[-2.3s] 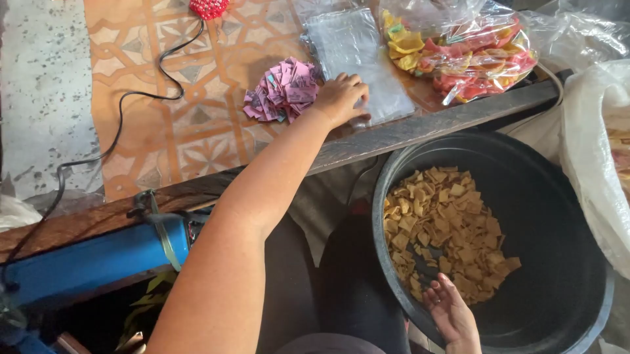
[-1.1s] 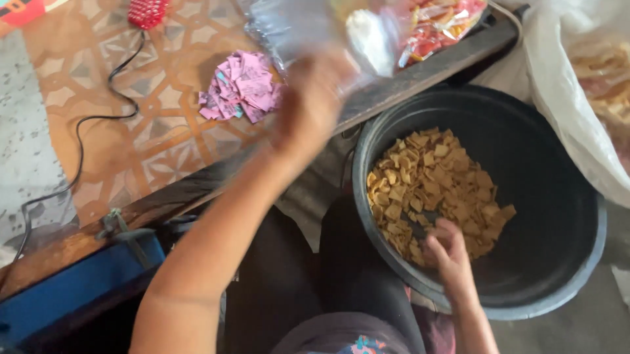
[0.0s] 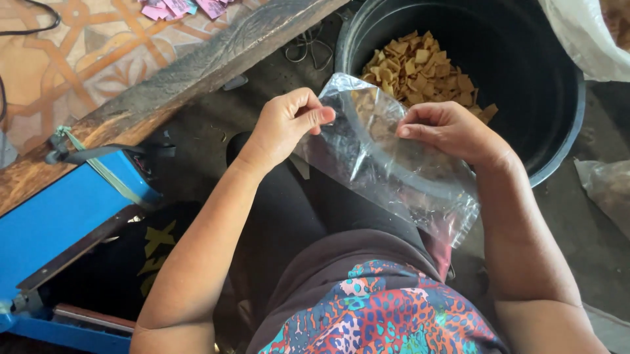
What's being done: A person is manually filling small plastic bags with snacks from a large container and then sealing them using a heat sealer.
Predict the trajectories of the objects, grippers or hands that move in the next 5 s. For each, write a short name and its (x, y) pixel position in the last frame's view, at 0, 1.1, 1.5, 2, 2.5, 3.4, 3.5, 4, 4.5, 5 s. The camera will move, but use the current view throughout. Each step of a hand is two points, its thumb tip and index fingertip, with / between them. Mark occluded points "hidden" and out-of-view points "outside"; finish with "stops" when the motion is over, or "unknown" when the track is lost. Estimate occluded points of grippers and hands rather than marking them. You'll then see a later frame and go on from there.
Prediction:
clear plastic snack bag: (389, 162) (393, 192) (396, 200) (395, 197) (385, 200) (345, 162) (347, 162) (360, 157) (382, 182) (362, 189)
left hand: (335, 111)/(325, 119) (364, 145)/(352, 150) (375, 154)/(366, 149) (371, 153)/(345, 165) (367, 148)/(337, 165) (279, 154)/(283, 127) (285, 156)/(287, 128) (306, 147)/(300, 161) (360, 168)/(356, 146) (340, 128)/(330, 159)
right hand: (397, 131)/(396, 132) (387, 166)/(385, 150) (373, 122)/(377, 127) (373, 111)/(375, 137) (360, 127)/(361, 130) (415, 159)/(408, 132) (420, 156)/(414, 132) (432, 139)/(429, 133) (354, 136)/(357, 124) (360, 131)/(356, 126)

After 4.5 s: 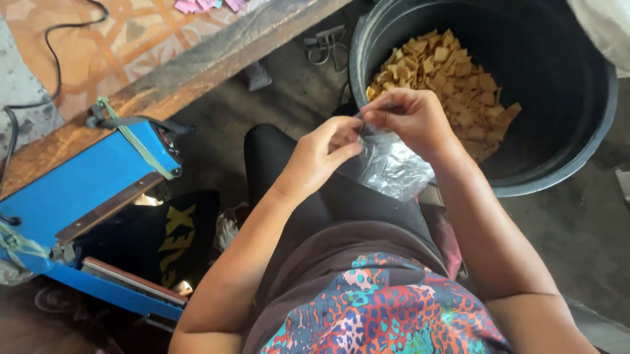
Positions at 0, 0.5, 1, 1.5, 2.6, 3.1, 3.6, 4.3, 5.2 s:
clear plastic snack bag: (386, 162) (364, 166) (362, 159) (352, 166) (341, 186) (322, 203) (358, 151) (434, 114) (480, 94)
left hand: (363, 147)/(361, 127) (344, 106)/(335, 138) (367, 124)/(358, 90) (350, 107)/(335, 128) (329, 128)/(342, 151) (305, 164)/(317, 158) (326, 109)/(345, 94) (419, 154)/(454, 112) (466, 139)/(503, 112)
right hand: (360, 117)/(363, 106) (363, 109)/(360, 105) (370, 99)/(373, 123) (358, 126)/(359, 91) (360, 145)/(357, 138) (356, 177)/(329, 181) (381, 125)/(362, 118) (451, 130)/(450, 111) (490, 105)/(513, 81)

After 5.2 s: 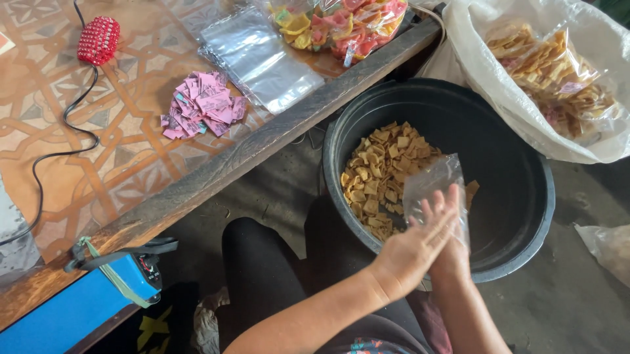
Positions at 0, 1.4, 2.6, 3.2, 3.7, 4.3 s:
clear plastic snack bag: (436, 202) (379, 120) (392, 169) (406, 191) (406, 182) (393, 175)
left hand: (430, 242)/(457, 221) (360, 147)/(365, 104) (382, 183)/(388, 158) (422, 210)/(414, 182) (401, 192)/(401, 167) (389, 194)/(389, 161)
right hand: (446, 211)/(462, 188) (377, 214)/(371, 182) (416, 219)/(408, 203) (440, 191)/(436, 174) (451, 190)/(455, 186) (381, 248)/(385, 235)

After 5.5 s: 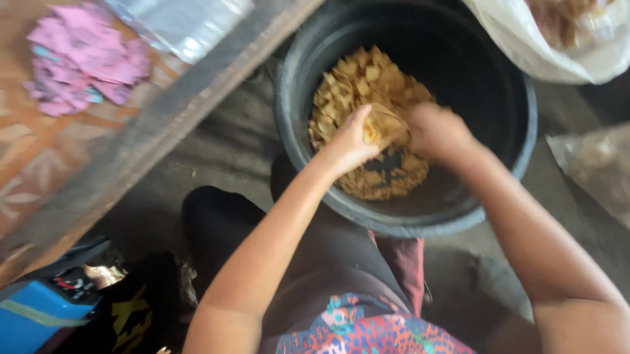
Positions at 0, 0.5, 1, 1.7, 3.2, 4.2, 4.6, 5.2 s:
clear plastic snack bag: (382, 129) (351, 124) (361, 133) (368, 140) (368, 141) (350, 131) (374, 143) (358, 158)
left hand: (378, 152)/(371, 107) (357, 144)/(340, 100) (356, 156)/(351, 111) (366, 161)/(354, 117) (366, 162)/(360, 123) (342, 156)/(336, 109) (365, 163)/(358, 121) (363, 152)/(362, 104)
right hand: (411, 131)/(411, 126) (335, 185)/(329, 167) (388, 172)/(384, 161) (416, 135)/(414, 125) (385, 131)/(376, 117) (375, 176)/(371, 167) (388, 137)/(380, 120) (374, 162)/(365, 154)

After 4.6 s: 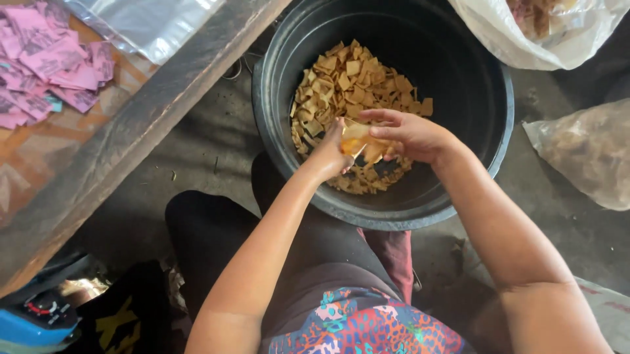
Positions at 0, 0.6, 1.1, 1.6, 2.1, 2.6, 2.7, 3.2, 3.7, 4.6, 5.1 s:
clear plastic snack bag: (356, 140) (340, 156) (336, 70) (310, 82) (310, 98) (330, 93) (344, 92) (304, 126) (294, 132) (272, 227) (281, 216)
left hand: (348, 160)/(339, 117) (344, 150)/(341, 100) (297, 196)/(273, 105) (262, 134)/(257, 116) (131, 189)/(240, 95) (326, 192)/(330, 181) (342, 221)/(345, 190) (327, 176)/(249, 79) (295, 195)/(244, 111) (292, 232)/(264, 180) (301, 228)/(271, 165)
right hand: (369, 133)/(361, 116) (357, 160)/(347, 152) outside/(414, 13) outside outside outside outside (271, 48)/(255, 27) (258, 73)/(289, 60) (259, 236)/(275, 217) (269, 234)/(244, 203)

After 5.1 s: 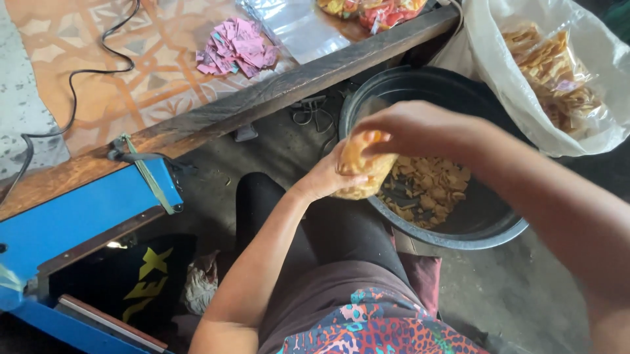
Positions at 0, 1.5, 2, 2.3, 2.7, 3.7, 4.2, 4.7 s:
clear plastic snack bag: (364, 162) (373, 163) (377, 162) (374, 165) (350, 163) (365, 103) (354, 147) (253, 182)
left hand: (370, 185)/(361, 135) (383, 184)/(369, 139) (385, 181)/(369, 138) (383, 186)/(370, 141) (356, 177)/(343, 133) (380, 148)/(350, 97) (353, 179)/(338, 139) (247, 204)/(246, 173)
right hand: (364, 156)/(351, 134) (382, 134)/(364, 132) (373, 162)/(373, 150) (384, 157)/(377, 150) (374, 159)/(362, 151) (369, 166)/(371, 122) (357, 174)/(353, 161) (278, 65)/(276, 42)

